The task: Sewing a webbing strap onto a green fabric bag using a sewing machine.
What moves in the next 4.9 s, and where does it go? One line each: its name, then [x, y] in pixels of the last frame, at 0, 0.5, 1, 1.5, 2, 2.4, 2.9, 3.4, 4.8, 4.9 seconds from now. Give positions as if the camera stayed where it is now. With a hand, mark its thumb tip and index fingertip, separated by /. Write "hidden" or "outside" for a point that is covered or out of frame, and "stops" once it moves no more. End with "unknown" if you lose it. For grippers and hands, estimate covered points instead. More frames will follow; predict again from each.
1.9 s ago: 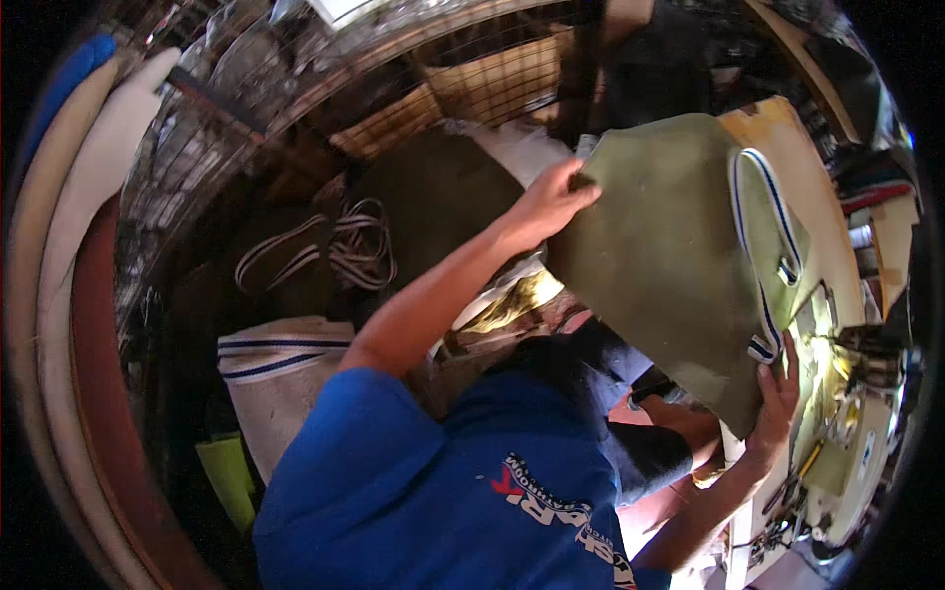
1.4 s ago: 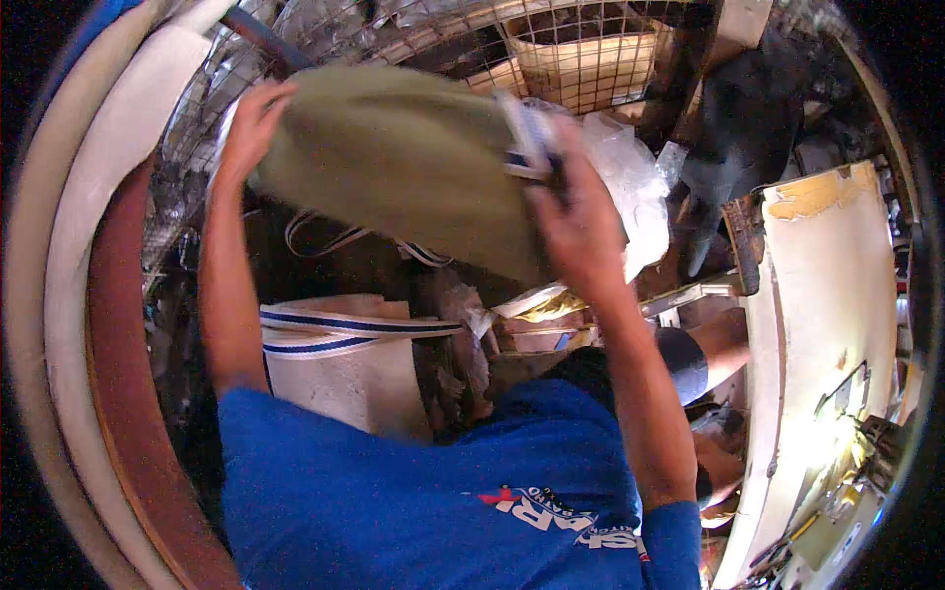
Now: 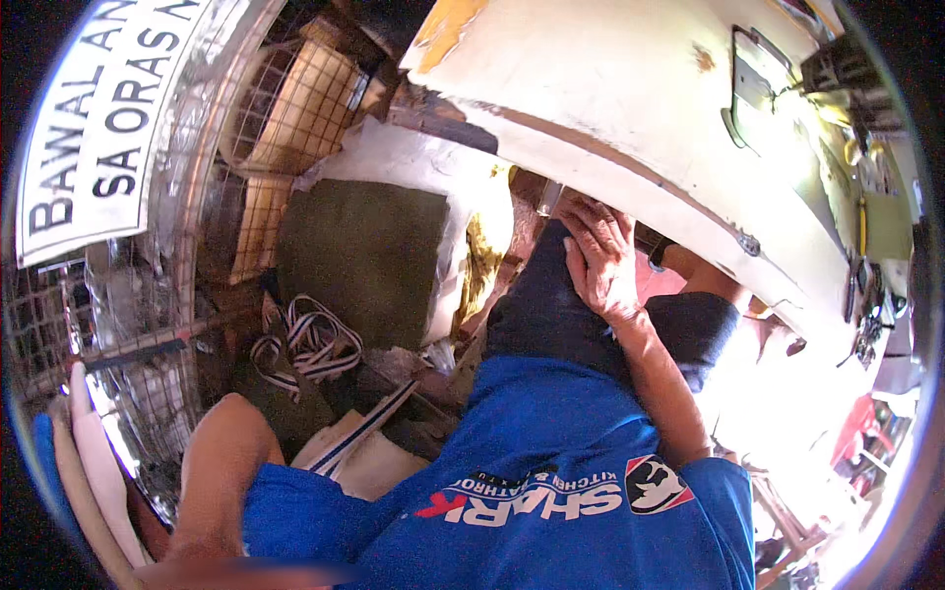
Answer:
plain green fabric panel: [360, 263] [360, 263] [360, 263] [360, 263] [360, 263] [360, 263] [360, 263] [360, 263] [348, 251] [346, 250]
right hand: [575, 242]/[570, 216] [603, 261]/[601, 228] [622, 255]/[629, 232] [606, 253]/[615, 223] [638, 244]/[644, 215] [661, 266]/[665, 239] [662, 266]/[667, 242] [664, 277]/[668, 253] [675, 319]/[677, 301] [674, 320]/[676, 302]

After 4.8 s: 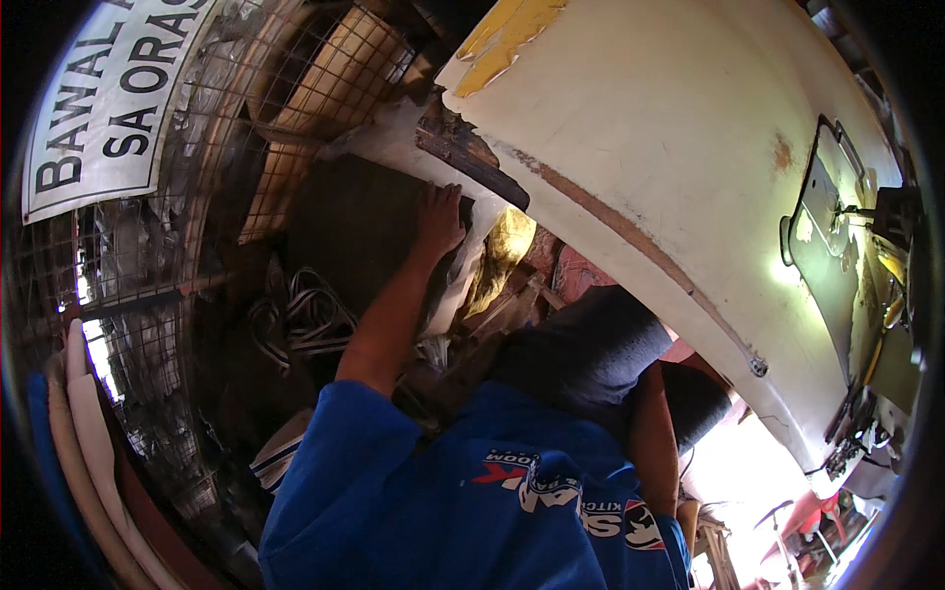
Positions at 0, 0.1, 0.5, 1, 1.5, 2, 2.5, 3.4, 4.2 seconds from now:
plain green fabric panel: [362, 232] [360, 230] [383, 245] [239, 139] [615, 145] [604, 117] [589, 114] [659, 252] [689, 193]
left hand: [458, 224]/[456, 188] [456, 212]/[458, 185] [358, 232]/[360, 222] [159, 129]/[171, 127] [529, 324]/[568, 317] [579, 184]/[591, 123] [603, 206]/[613, 139] [750, 259]/[767, 193] [772, 153]/[778, 92]
right hand: [668, 384]/[676, 366] [667, 385]/[675, 367] [660, 376]/[667, 359] [645, 349]/[653, 332] [761, 390]/[727, 331] [770, 191]/[743, 147] [690, 12]/[720, 18] [773, 387]/[798, 363] [809, 295]/[836, 262]

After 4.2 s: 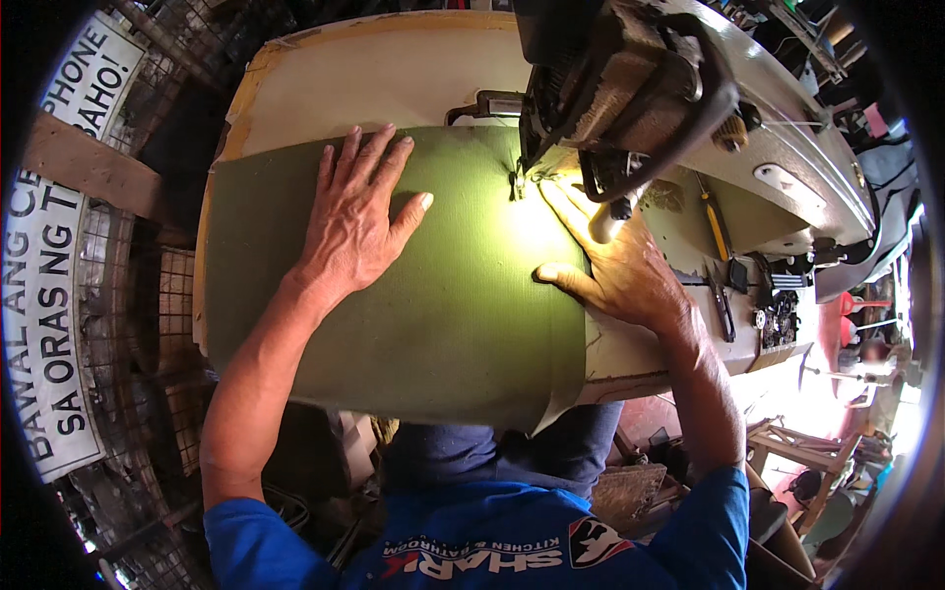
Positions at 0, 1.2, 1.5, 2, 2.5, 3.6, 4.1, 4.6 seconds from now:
plain green fabric panel: [406, 277] [410, 271] [409, 270] [410, 274] [406, 275] [416, 308] stops
left hand: [422, 198]/[400, 139] [423, 183]/[409, 129] [422, 183]/[407, 129] [418, 181]/[403, 127] [422, 178]/[404, 126] [287, 544]/[279, 536] [341, 563]/[326, 558] [310, 558]/[303, 549]
right hand: [542, 276]/[564, 214] [576, 241]/[584, 230] [573, 246]/[583, 237] [567, 243]/[570, 225] [562, 241]/[563, 210] unknown

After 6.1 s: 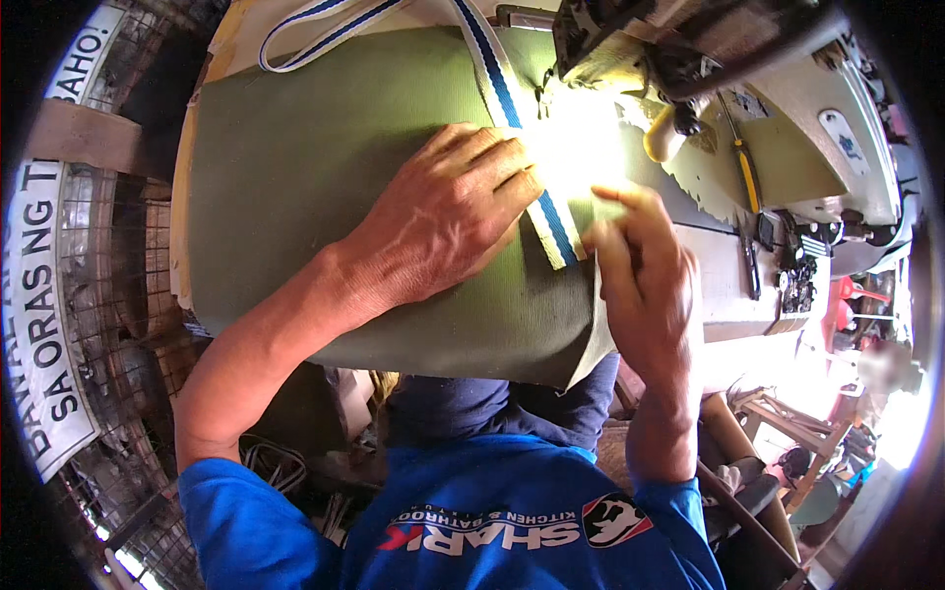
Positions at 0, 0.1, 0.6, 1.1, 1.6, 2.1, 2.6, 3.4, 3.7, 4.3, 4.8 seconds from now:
plain green fabric panel: [391, 206] [395, 202] [384, 190] [371, 186] [383, 191] [400, 208] [398, 211] [407, 288] [407, 288] [395, 219] [401, 189]
white and blue striped webbing strap: [480, 44] [477, 45] [480, 49] [497, 58] [467, 44] [469, 26] [475, 14] [532, 37] [516, 449] [590, 352] [555, 334]
left hand: [509, 207]/[544, 175] [511, 209]/[540, 176] [514, 229]/[538, 192] [517, 236]/[527, 208] [496, 252]/[536, 206] [521, 296]/[538, 242] [522, 266]/[539, 226] [515, 321]/[523, 307] [583, 546]/[597, 546] [475, 117]/[476, 72] [484, 192]/[491, 128]
right hand: [589, 245]/[589, 212] [588, 280]/[584, 237] [588, 262]/[573, 232] [580, 244]/[578, 222] [568, 227]/[560, 165] [562, 227]/[585, 207] [579, 261]/[565, 221] [556, 326]/[555, 287] [574, 523]/[602, 506] [727, 361]/[725, 355] [559, 175]/[571, 179]

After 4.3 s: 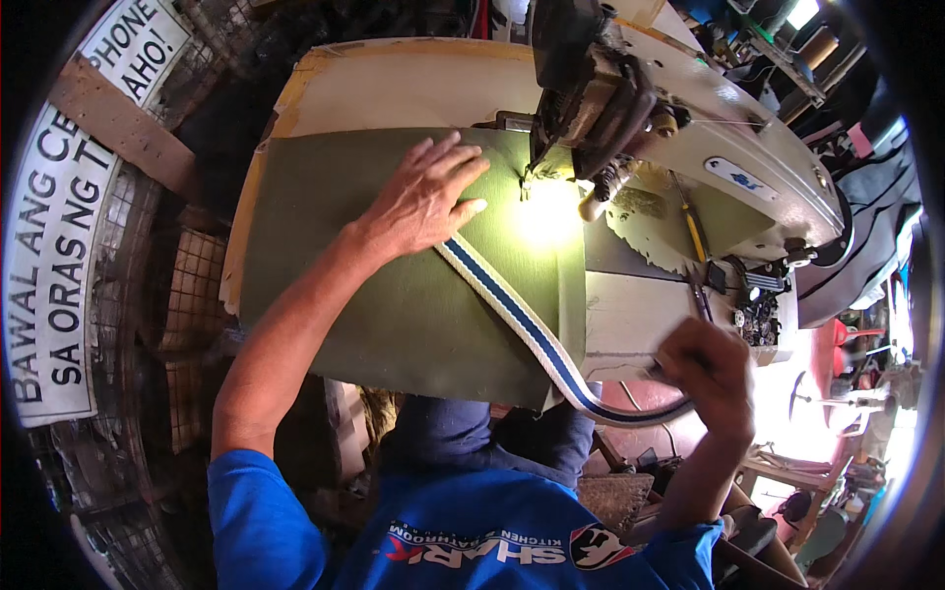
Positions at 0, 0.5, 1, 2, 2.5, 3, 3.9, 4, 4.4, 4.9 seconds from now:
plain green fabric panel: [416, 265] [423, 244] [415, 234] [418, 237] [434, 244] [439, 244] [441, 244] [440, 243] [439, 234] [437, 231]
white and blue striped webbing strap: [549, 354] [527, 360] [517, 350] [522, 355] [541, 379] [512, 356] [549, 378] [552, 378] [558, 369] [558, 364]
left hand: [476, 198]/[479, 164] [480, 253]/[488, 206] [478, 256]/[484, 220] [487, 281]/[505, 260] [485, 273]/[513, 249] [490, 286]/[509, 255] [516, 311]/[513, 256] [518, 310]/[513, 252] [512, 281]/[515, 221] [511, 270]/[512, 214]
right hand: [664, 363]/[663, 361] [533, 240]/[543, 244] [529, 246]/[540, 249] [523, 250]/[538, 245] [529, 262]/[551, 233] [530, 329]/[520, 292] [568, 295]/[553, 252] [568, 291]/[554, 251] [565, 263]/[556, 244] [566, 259]/[556, 245]

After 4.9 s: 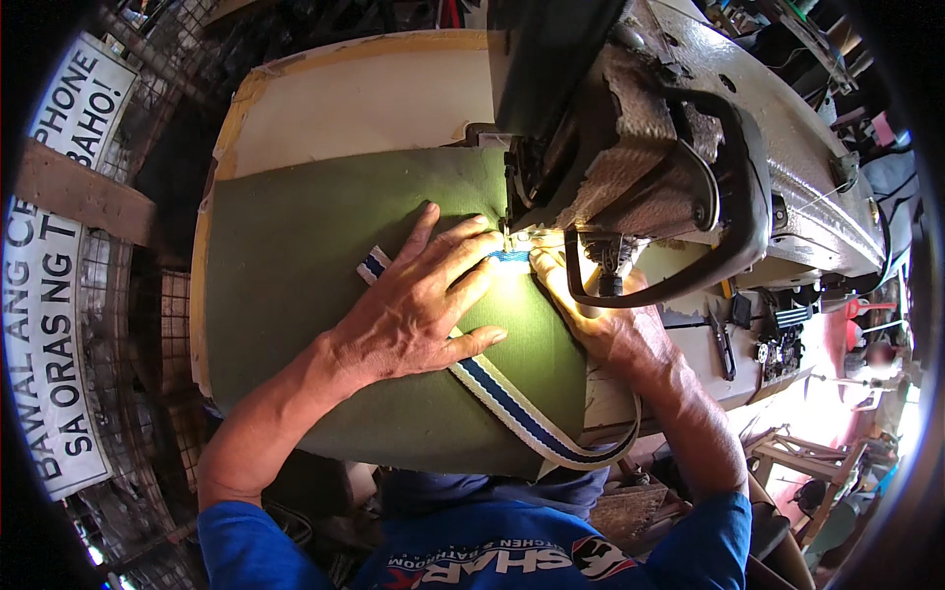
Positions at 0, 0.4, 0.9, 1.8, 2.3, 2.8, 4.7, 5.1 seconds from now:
white and blue striped webbing strap: [554, 444] [545, 443] [550, 442] [551, 441] [556, 444] [555, 449] [563, 426] [561, 425]
left hand: [496, 336]/[493, 266] [493, 336]/[496, 265] [490, 327]/[496, 261] [493, 317]/[500, 256] [487, 310]/[505, 258] [493, 314]/[505, 254] [485, 289]/[497, 240] [486, 293]/[497, 244]
right hand: [564, 311]/[552, 295] [562, 313]/[551, 297] [566, 307]/[563, 288] [562, 295]/[556, 275] [746, 320]/[775, 290] [743, 330]/[773, 306] [893, 239]/[897, 212] [875, 219]/[877, 193]

